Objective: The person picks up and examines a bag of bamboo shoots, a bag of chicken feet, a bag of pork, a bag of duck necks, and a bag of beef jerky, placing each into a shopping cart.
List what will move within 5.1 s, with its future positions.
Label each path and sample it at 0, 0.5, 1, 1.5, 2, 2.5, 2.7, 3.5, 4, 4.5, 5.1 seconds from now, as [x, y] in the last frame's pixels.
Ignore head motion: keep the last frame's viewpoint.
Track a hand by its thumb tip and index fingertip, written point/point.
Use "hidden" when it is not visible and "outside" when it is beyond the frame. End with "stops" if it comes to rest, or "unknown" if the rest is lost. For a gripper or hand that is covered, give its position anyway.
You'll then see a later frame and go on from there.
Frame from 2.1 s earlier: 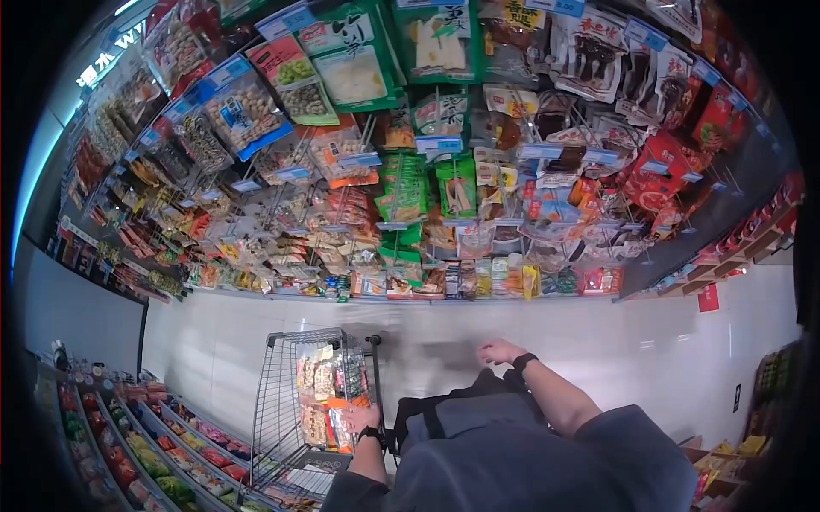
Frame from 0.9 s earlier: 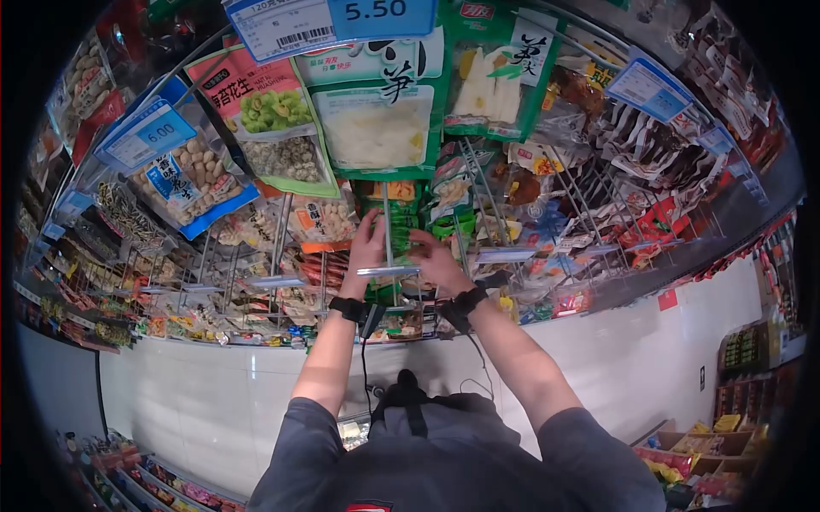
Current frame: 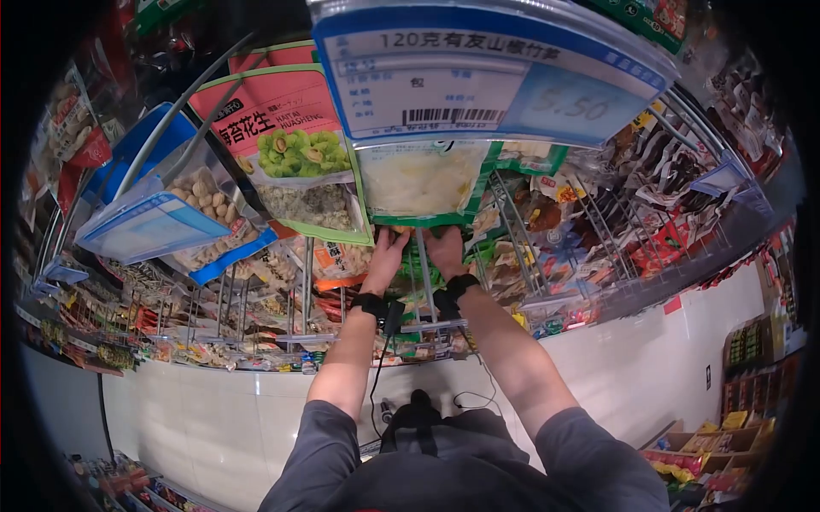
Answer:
green bag of orange bamboo shoots: [415, 236] [420, 245] [428, 282] [429, 332] [432, 358] [433, 365] [434, 377] [453, 363] [450, 361] [444, 372] [447, 374]
left hand: [406, 231]/[396, 223] [408, 248]/[388, 230] [405, 308]/[398, 289] [419, 370]/[416, 347] [421, 396]/[419, 387] [422, 401]/[421, 391] [428, 408]/[428, 393] [444, 387]/[434, 365] [456, 399]/[432, 366] [425, 388]/[442, 377] [396, 381]/[422, 373]
right hand: [421, 229]/[431, 218] [428, 246]/[425, 247] [461, 284]/[453, 279] [460, 361]/[454, 332] [461, 392]/[454, 371] [460, 396]/[452, 379] [461, 409]/[454, 392] [483, 402]/[473, 379] [472, 413]/[463, 383] [456, 407]/[451, 385] [480, 374]/[475, 360]

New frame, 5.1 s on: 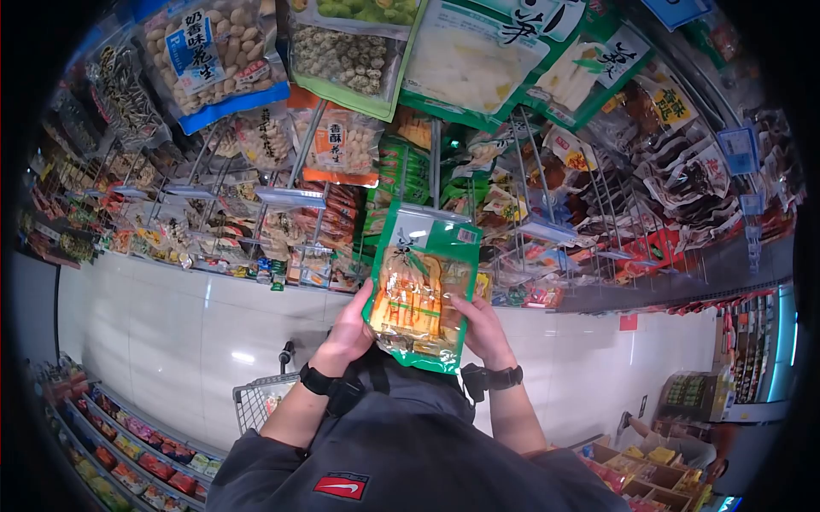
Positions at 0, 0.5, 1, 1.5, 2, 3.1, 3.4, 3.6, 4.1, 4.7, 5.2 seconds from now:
green bag of orange bamboo shoots: [424, 287] [442, 293] [427, 281] [438, 288] [406, 287] [413, 283] [414, 286] [415, 285] [417, 282] [421, 307] [426, 313]
left hand: [367, 280]/[396, 281] [404, 333]/[415, 300] [381, 335]/[398, 292] [397, 305]/[396, 280] [415, 307]/[414, 284] [403, 306]/[399, 284] [404, 305]/[398, 280] [407, 306]/[401, 284] [400, 304]/[391, 284] [403, 315]/[404, 300] [403, 309]/[408, 292]
right hand: [459, 296]/[455, 281] [464, 302]/[459, 299] [449, 294]/[443, 286] [450, 305]/[441, 296] [419, 321]/[415, 298] [445, 308]/[444, 285] [445, 309]/[445, 285] [448, 307]/[447, 285] [450, 305]/[449, 284] [444, 317]/[446, 302] [461, 302]/[451, 291]

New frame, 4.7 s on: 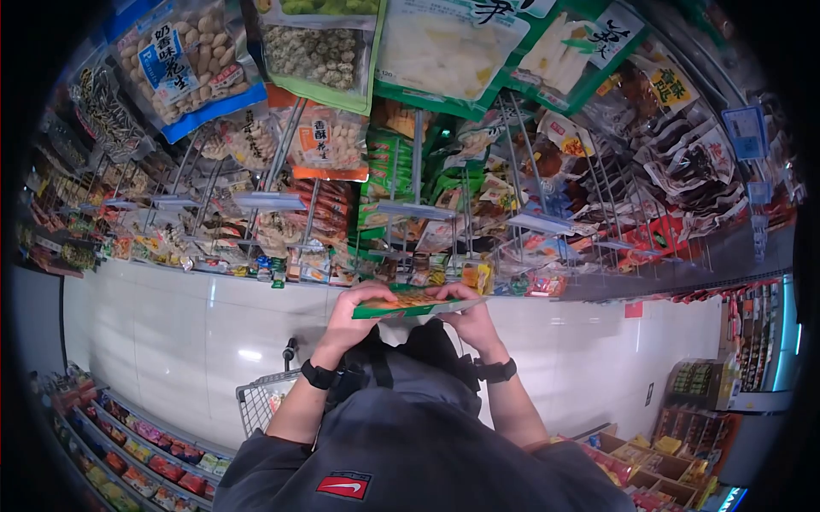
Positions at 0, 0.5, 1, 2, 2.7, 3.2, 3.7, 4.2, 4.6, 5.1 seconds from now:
green bag of orange bamboo shoots: [413, 303] [416, 308] [465, 325] [366, 459] outside [332, 482] [331, 463] [319, 453] stops
left hand: [392, 313]/[393, 297] [392, 307]/[398, 289] [427, 333]/[443, 319] outside/[368, 498] outside [351, 511]/[345, 510] [347, 486]/[343, 487] [350, 480]/[350, 477] [363, 485]/[362, 481] [388, 492]/[380, 484]
right hand: [436, 313]/[438, 298] [453, 298]/[443, 287] [517, 307]/[490, 314] [414, 481]/[394, 475] outside [323, 474]/[324, 469] [323, 450]/[321, 448] [320, 450]/[323, 445] [327, 450]/[329, 446] [421, 412]/[418, 404]

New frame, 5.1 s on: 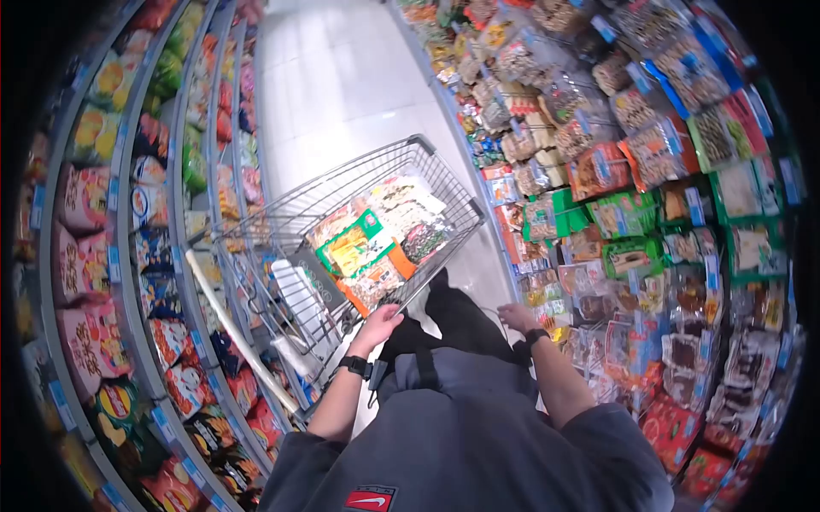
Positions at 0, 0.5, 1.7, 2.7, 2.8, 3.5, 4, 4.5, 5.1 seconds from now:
green bag of chicken feet: [687, 243] [687, 243] [687, 243] [683, 257] [680, 260] [658, 301] [633, 331] [632, 307] [631, 297]
left hand: [402, 316]/[398, 307] [460, 328]/[446, 297] [663, 275]/[663, 261] [687, 247]/[684, 246] [686, 250]/[682, 249] [667, 290]/[663, 293] [642, 315]/[634, 320] [639, 299]/[635, 298] [635, 297]/[634, 289]
right hand: [499, 313]/[497, 310] [535, 346]/[531, 340] [679, 297]/[677, 293] [690, 273]/[690, 274] [693, 278]/[694, 278] [670, 330]/[664, 324] [642, 362]/[638, 354] [638, 332]/[636, 324] [633, 321]/[635, 313]

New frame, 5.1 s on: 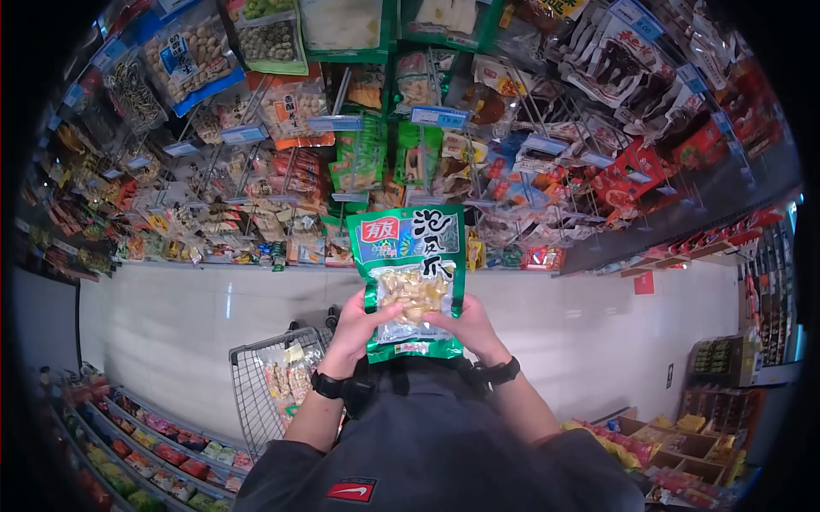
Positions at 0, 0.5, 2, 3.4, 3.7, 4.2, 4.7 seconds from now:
green bag of chicken feet: [410, 283] [470, 275] [471, 283] [459, 289] [472, 293] [476, 295] [470, 291]
left hand: [399, 306]/[397, 287] [449, 311]/[432, 282] [439, 311]/[432, 293] [440, 318]/[437, 303] [449, 320]/[445, 308] [438, 303]/[440, 298] [428, 296]/[435, 293]
right hand: [428, 318]/[425, 300] [476, 307]/[472, 290] [478, 315]/[475, 297] [479, 313]/[494, 269] [486, 314]/[478, 295] [480, 313]/[473, 295] [478, 307]/[470, 293]

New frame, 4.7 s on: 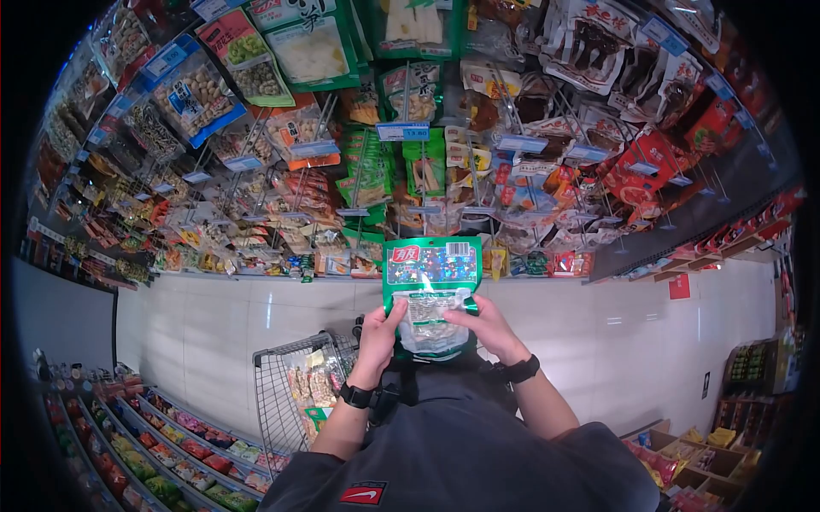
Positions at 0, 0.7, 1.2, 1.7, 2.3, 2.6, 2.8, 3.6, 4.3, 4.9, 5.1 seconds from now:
green bag of chicken feet: [432, 297] [433, 280] [428, 288] [425, 282] [419, 299] [416, 301] [427, 308] [462, 296] [513, 283] [457, 330] [420, 360]
left hand: [403, 303]/[413, 300] [430, 313]/[419, 285] [413, 309]/[415, 291] [405, 308]/[406, 296] [398, 312]/[394, 298] [385, 312]/[382, 302] [385, 306]/[385, 304] [417, 300]/[421, 287] [474, 311]/[478, 300] [406, 346]/[428, 339] [378, 377]/[390, 367]
right hand: [449, 314]/[446, 300] [445, 318]/[439, 291] [460, 292]/[469, 263] [464, 299]/[462, 282] [458, 302]/[457, 291] [447, 304]/[451, 293] [448, 309]/[454, 295] [504, 287]/[499, 274] [548, 291]/[537, 292] [493, 324]/[489, 300] [447, 357]/[439, 340]

